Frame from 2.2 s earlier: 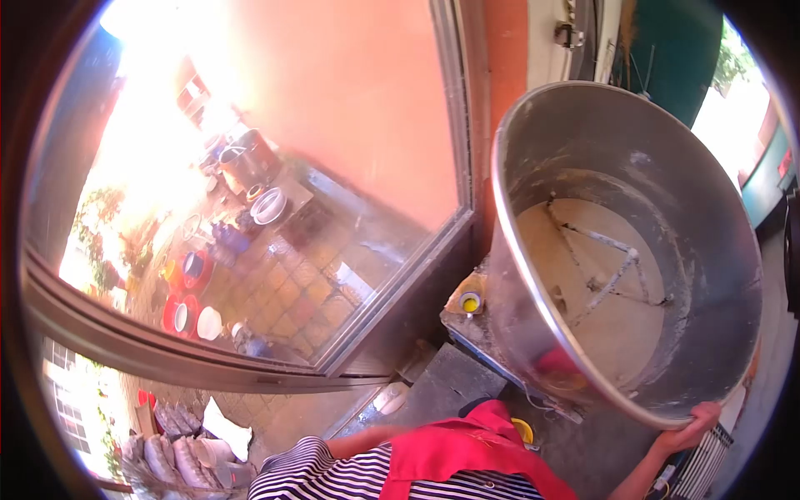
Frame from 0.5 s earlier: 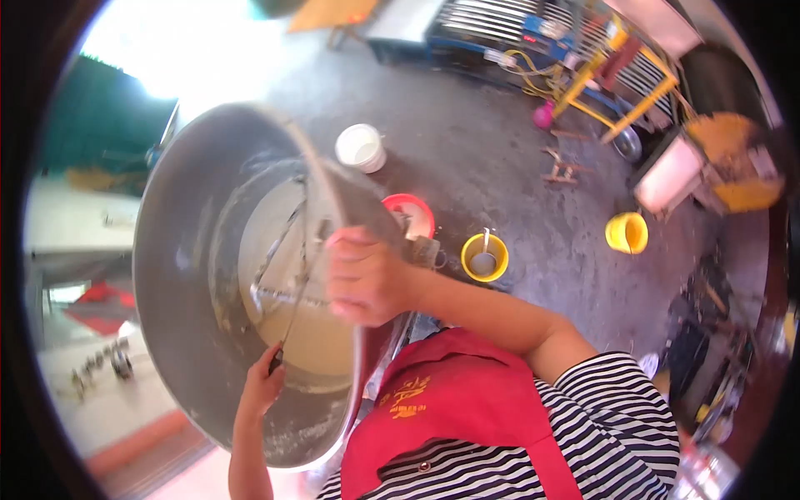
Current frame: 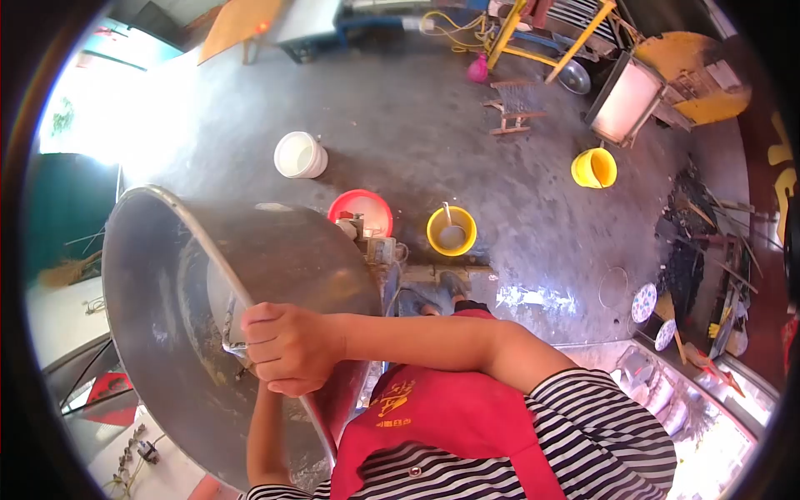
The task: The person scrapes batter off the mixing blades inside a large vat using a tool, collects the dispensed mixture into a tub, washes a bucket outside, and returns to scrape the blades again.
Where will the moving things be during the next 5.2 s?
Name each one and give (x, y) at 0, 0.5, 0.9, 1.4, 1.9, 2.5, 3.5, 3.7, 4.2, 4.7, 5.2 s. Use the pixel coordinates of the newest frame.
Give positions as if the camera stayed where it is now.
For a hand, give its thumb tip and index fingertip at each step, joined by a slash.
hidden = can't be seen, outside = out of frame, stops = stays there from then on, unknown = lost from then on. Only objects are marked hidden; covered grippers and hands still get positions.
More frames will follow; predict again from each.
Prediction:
long-handled metal ladle with black grip: (269, 366) (275, 362) (322, 382) (307, 319) (246, 314) (273, 331) (201, 320) (214, 285) (203, 376) (208, 359) (228, 294)
left hand: (293, 340)/(287, 323) (276, 439)/(268, 412) (313, 445)/(312, 418) (314, 381)/(305, 356) (273, 359)/(258, 344) (290, 398)/(280, 375) (216, 339)/(212, 339) (228, 317)/(228, 305) (225, 396)/(214, 376) (228, 368)/(226, 370) (242, 332)/(240, 308)

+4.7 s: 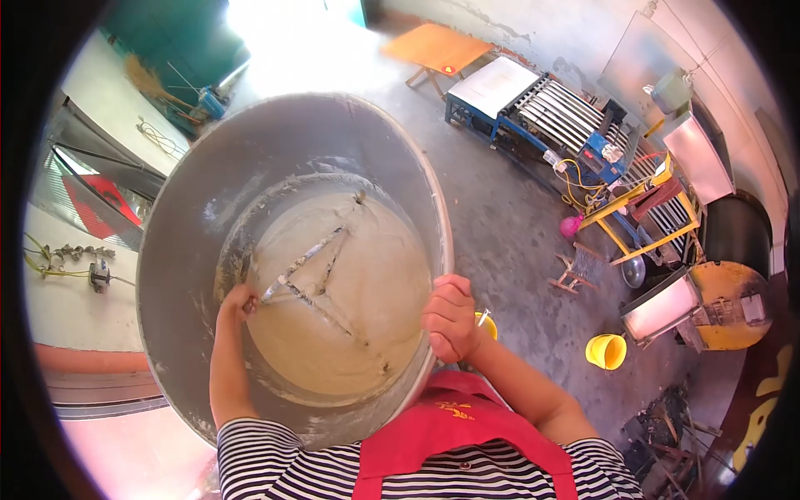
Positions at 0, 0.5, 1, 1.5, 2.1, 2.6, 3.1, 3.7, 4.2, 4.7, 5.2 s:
long-handled metal ladle with black grip: (245, 272) (337, 246) (316, 268) (354, 264) (350, 283) (347, 302) (372, 314) (318, 323) (351, 362) (350, 343) (350, 323)
left hand: (255, 295)/(252, 295) (324, 282)/(331, 264) (295, 339)/(298, 307) (349, 306)/(349, 287) (353, 344)/(360, 324) (315, 376)/(320, 347) (374, 366)/(367, 342) (309, 375)/(311, 346) (345, 405)/(346, 384) (363, 405)/(364, 398) (358, 342)/(362, 347)

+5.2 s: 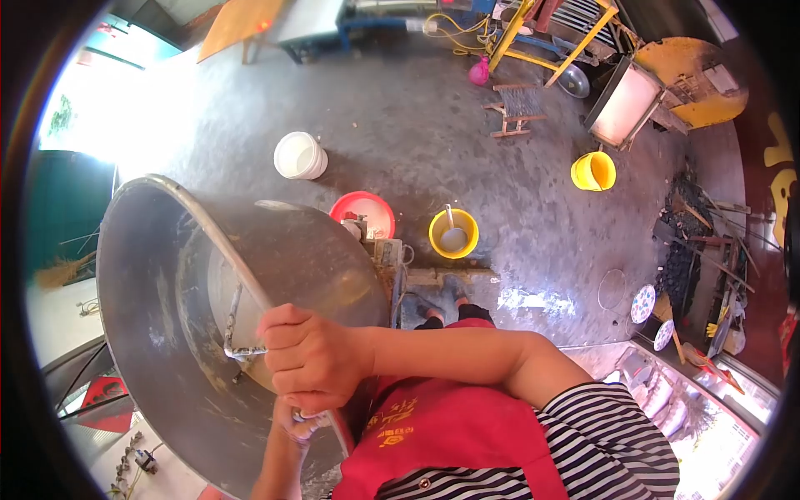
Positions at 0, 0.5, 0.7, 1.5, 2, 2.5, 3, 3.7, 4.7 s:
long-handled metal ladle with black grip: (287, 362) (271, 346) (266, 347) (263, 343) (307, 321) (297, 467) (260, 439) (309, 443) (293, 429)
left hand: (298, 384)/(307, 381) (298, 396)/(294, 372) (282, 415)/(265, 384) (298, 391)/(282, 370) (338, 383)/(322, 354) outside/(291, 499) (277, 475)/(273, 463) (336, 475)/(335, 453) outside/(297, 484)

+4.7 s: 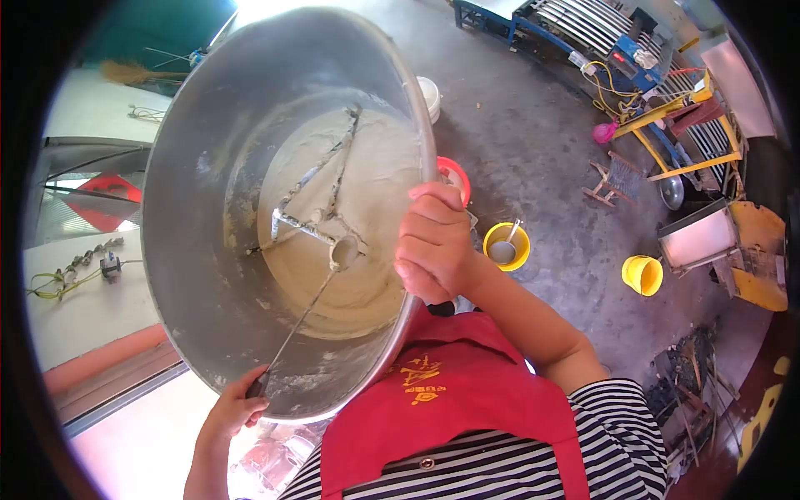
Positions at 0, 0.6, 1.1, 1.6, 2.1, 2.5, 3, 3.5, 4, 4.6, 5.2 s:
long-handled metal ladle with black grip: (304, 315) (328, 303) (329, 294) (324, 324) hidden hidden hidden (385, 229) (373, 233) (341, 165) hidden
left hand: (266, 406)/(267, 370) (282, 382)/(296, 345) (290, 348)/(300, 321) (298, 358)/(314, 332) (324, 334)/(335, 321) (338, 305)/(341, 297) (337, 289)/(344, 274) (336, 288)/(351, 264) (333, 283)/(347, 259) (325, 223)/(323, 202) (356, 284)/(359, 258)

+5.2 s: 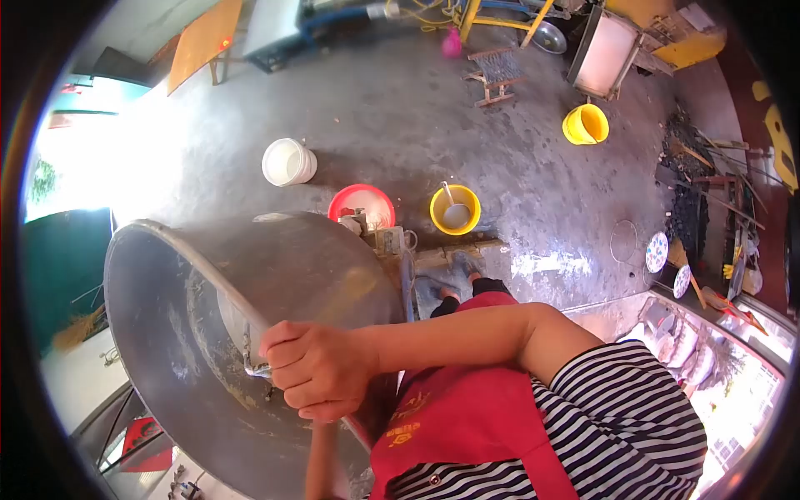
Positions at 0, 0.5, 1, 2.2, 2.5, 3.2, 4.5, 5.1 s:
long-handled metal ladle with black grip: hidden hidden (260, 319) (330, 409) (328, 431) (347, 424) (331, 411) (279, 296)
left hand: (343, 376)/(328, 354) (352, 371)/(337, 349) (303, 382)/(281, 363) (349, 428)/(334, 406) outside/(337, 480) (354, 482)/(346, 455) (345, 427)/(335, 405) (304, 333)/(289, 319)

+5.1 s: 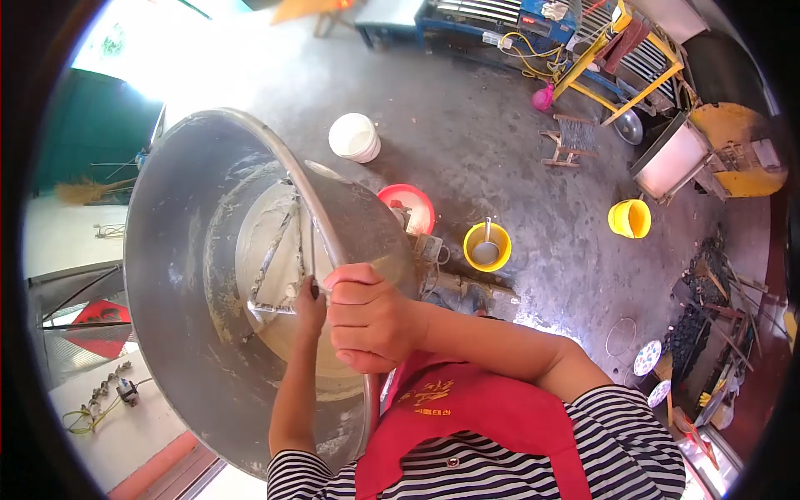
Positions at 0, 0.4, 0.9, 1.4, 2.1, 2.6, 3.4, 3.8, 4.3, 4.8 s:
long-handled metal ladle with black grip: (312, 250) (305, 311) (302, 415) (314, 385) hidden hidden hidden hidden hidden hidden
left hand: (321, 294)/(312, 276) (355, 348)/(349, 326) (287, 498)/(281, 471) (324, 426)/(317, 408) (364, 441)/(346, 439) (329, 443)/(306, 446) (248, 450)/(235, 432) (278, 424)/(249, 440) (347, 417)/(339, 457) (330, 435)/(329, 474)
right hand: (338, 353)/(354, 340) (340, 352)/(355, 340) (341, 350)/(352, 342) (337, 348)/(349, 341) (346, 356)/(356, 339) (406, 361)/(393, 345) (575, 251)/(572, 248) (604, 224)/(602, 222) (587, 201)/(584, 197) (538, 164)/(535, 161)

